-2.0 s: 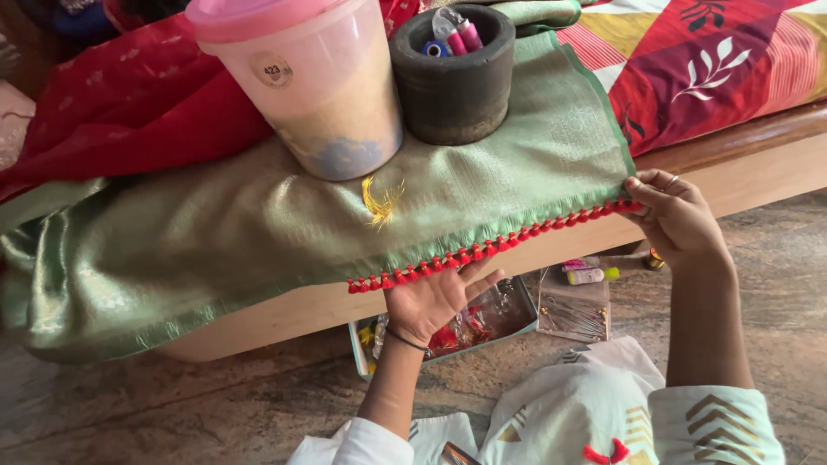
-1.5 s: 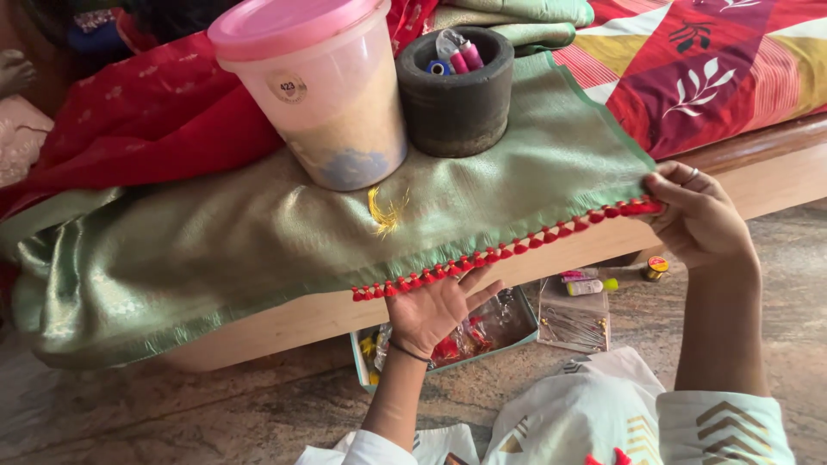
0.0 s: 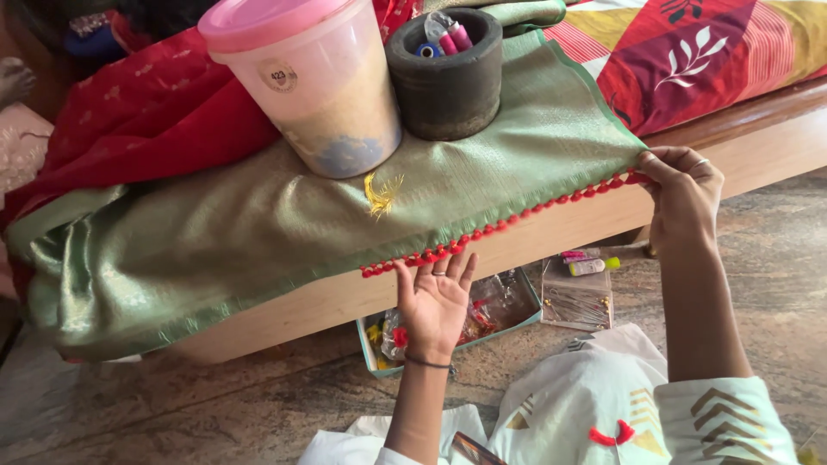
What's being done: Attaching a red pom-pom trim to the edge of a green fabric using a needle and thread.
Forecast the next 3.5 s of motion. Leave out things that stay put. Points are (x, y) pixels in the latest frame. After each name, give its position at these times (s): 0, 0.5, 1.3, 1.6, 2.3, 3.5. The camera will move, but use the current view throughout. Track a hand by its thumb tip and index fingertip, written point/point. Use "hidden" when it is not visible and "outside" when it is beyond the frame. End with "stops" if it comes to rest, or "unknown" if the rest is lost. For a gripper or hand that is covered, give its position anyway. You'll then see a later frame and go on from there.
green silk fabric with red pom-pom trim: (346, 220) (350, 217) (367, 218) (107, 149) stops
brown comb: (477, 451) (477, 451) (477, 451) (477, 451) (511, 449) outside
left hand: (398, 263)/(436, 243) (448, 248)/(454, 246) (405, 256)/(467, 227) (477, 370)/(500, 349) outside/(498, 430) outside
right hand: (648, 154)/(651, 153) (647, 155)/(650, 154) (659, 144)/(660, 145) (683, 222)/(683, 221) (733, 464)/(724, 455) (723, 413)/(717, 402)

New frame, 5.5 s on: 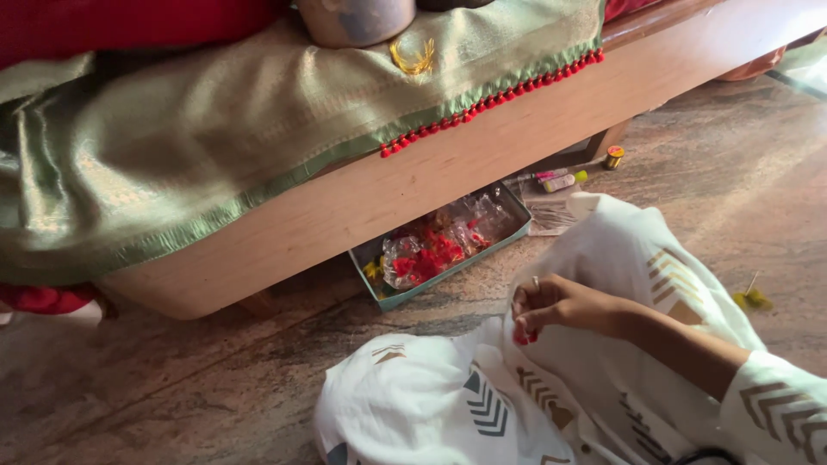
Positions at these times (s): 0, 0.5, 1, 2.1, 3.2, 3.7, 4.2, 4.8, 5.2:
small red thread tassel: (523, 336) (519, 345) (525, 358) (511, 295) (488, 276) (486, 279) (476, 280) (460, 280) (457, 278)
thin threaded needle: hidden hidden hidden (503, 259) (468, 232) (471, 247) hidden hidden hidden
right hand: (521, 323)/(524, 323) (515, 327)/(517, 328) (526, 333)/(526, 335) (516, 248)/(499, 232) (475, 227)/(463, 221) (470, 234)/(466, 234) (471, 233)/(469, 231) stops

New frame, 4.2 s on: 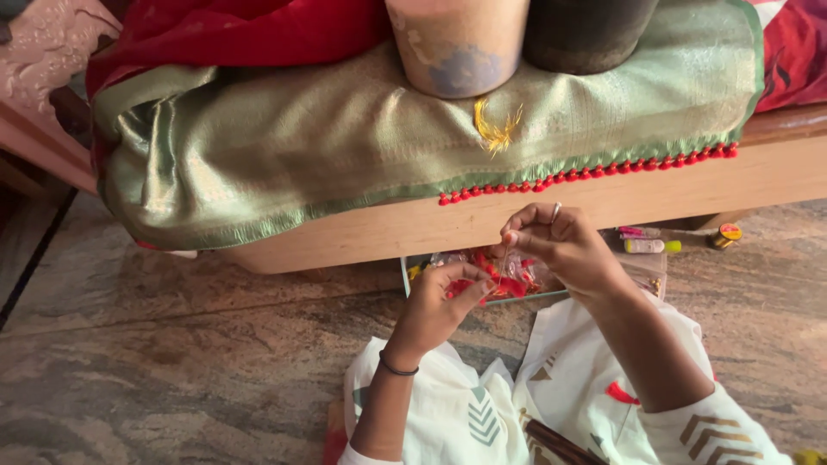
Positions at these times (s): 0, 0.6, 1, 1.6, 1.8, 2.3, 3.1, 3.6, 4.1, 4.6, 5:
green silk fabric with red pom-pom trim: (407, 145) (407, 145) (407, 145) (407, 145) (407, 145) (418, 149) (419, 150) (420, 150) stops
small red thread tassel: (501, 287) (485, 282) (482, 279) (464, 290) (452, 285) (452, 264) (458, 269) (453, 267) stops
left hand: (488, 287)/(488, 289) (471, 280)/(473, 279) (468, 278)/(472, 276) (409, 214)/(417, 207) (409, 219)/(414, 216) (421, 219)/(431, 217) (424, 217)/(431, 219) (423, 217)/(430, 224) (424, 216)/(430, 225) (424, 214)/(437, 218) (427, 212)/(438, 221)
right hand: (509, 239)/(506, 236) (514, 236)/(513, 233) (513, 236)/(512, 233) (467, 252)/(459, 239) (442, 246)/(439, 245) (445, 230)/(438, 228) (449, 236)/(445, 234) (445, 234)/(439, 231) (444, 233)/(438, 230) (441, 228)/(433, 228) (444, 234)/(440, 231)

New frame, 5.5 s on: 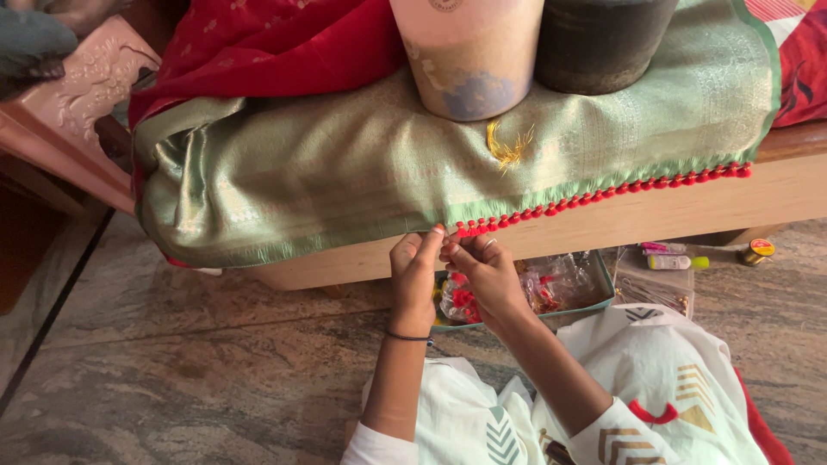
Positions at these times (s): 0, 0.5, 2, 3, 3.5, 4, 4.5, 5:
small red thread tassel: (459, 278) (454, 269) (477, 248) (461, 261) (454, 254) (459, 239) (449, 243) (452, 243)
thin threaded needle: (452, 234) (449, 231) (468, 228) (460, 219) (458, 218) (472, 222) hidden hidden
left hand: (436, 229)/(447, 240) (442, 231)/(449, 235) (471, 246)/(473, 227) (454, 239)/(471, 231) (448, 236)/(463, 234) (453, 239)/(462, 228) (436, 251)/(452, 221) (430, 274)/(439, 255)
right hand: (452, 246)/(445, 242) (458, 236)/(474, 209) (482, 217)/(480, 208) (466, 196)/(467, 193) (474, 195)/(471, 192) (487, 203)/(487, 198) (530, 330)/(526, 331) (617, 419)/(628, 402)

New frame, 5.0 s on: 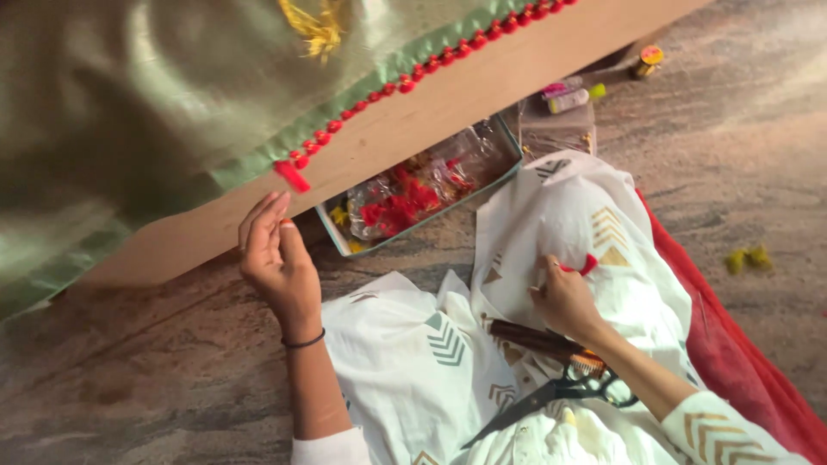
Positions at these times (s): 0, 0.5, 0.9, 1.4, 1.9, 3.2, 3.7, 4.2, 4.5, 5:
green silk fabric with red pom-pom trim: (181, 90) (181, 90) (181, 90) (181, 90) (181, 90) (181, 90) (161, 87) (134, 94) (135, 95) (108, 100)
small red thread tassel: (579, 266) (573, 252) (468, 245) (448, 239) (433, 240) (422, 222) (373, 217) hidden hidden hidden
left hand: (285, 222)/(285, 198) (294, 235)/(302, 220) (407, 229)/(415, 209) (433, 242)/(436, 231) (412, 236)/(420, 219) (266, 196)/(262, 195) (281, 166)/(295, 181) (289, 186)/(292, 189) (292, 187)/(291, 186) (280, 186)/(284, 188)
right hand: (534, 288)/(541, 269) (572, 282)/(562, 277) (478, 227)/(477, 229) (442, 202)/(437, 197) (432, 204)/(428, 199) (419, 196)/(419, 193) (369, 199)/(369, 192) (321, 169)/(322, 162) (315, 163)/(315, 167) (320, 171)/(317, 167)

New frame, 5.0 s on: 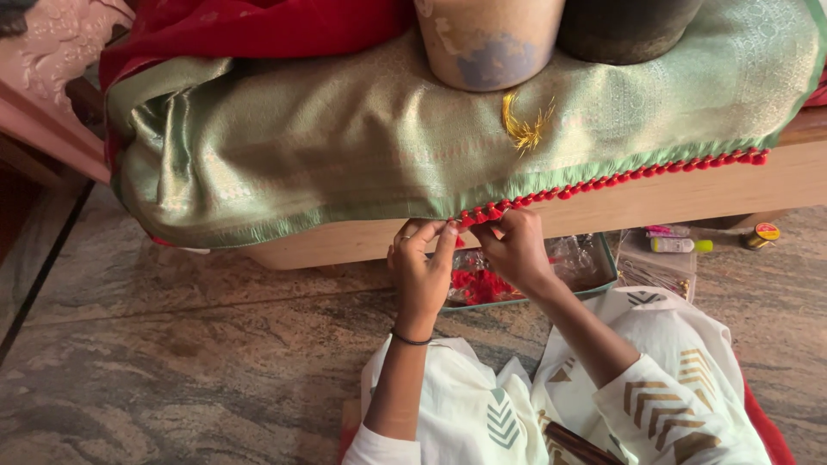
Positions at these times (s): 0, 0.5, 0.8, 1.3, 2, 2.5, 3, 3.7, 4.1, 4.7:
small red thread tassel: (459, 240) (459, 240) hidden hidden hidden hidden (462, 241) (441, 241) (458, 241) hidden
small red thread tassel: hidden hidden hidden hidden (463, 233) (465, 247) (463, 243) (446, 250) (460, 248) hidden
thin threaded needle: hidden hidden hidden hidden (479, 166) (490, 197) hidden hidden hidden hidden
left hand: (453, 226)/(451, 228) (453, 227)/(454, 228) (453, 227)/(457, 225) (454, 226)/(464, 226) (455, 225)/(463, 220) (462, 236)/(470, 240) (458, 238)/(459, 237) (442, 247)/(453, 247) (451, 240)/(459, 244) (439, 246)/(433, 224)
right hand: (474, 223)/(473, 220) (473, 227)/(466, 227) (475, 226)/(483, 223) (467, 231)/(449, 215) (483, 164)/(478, 167) (509, 180)/(504, 184) (509, 232)/(502, 230) (575, 405)/(580, 409) (485, 251)/(471, 236) (453, 245)/(446, 248)

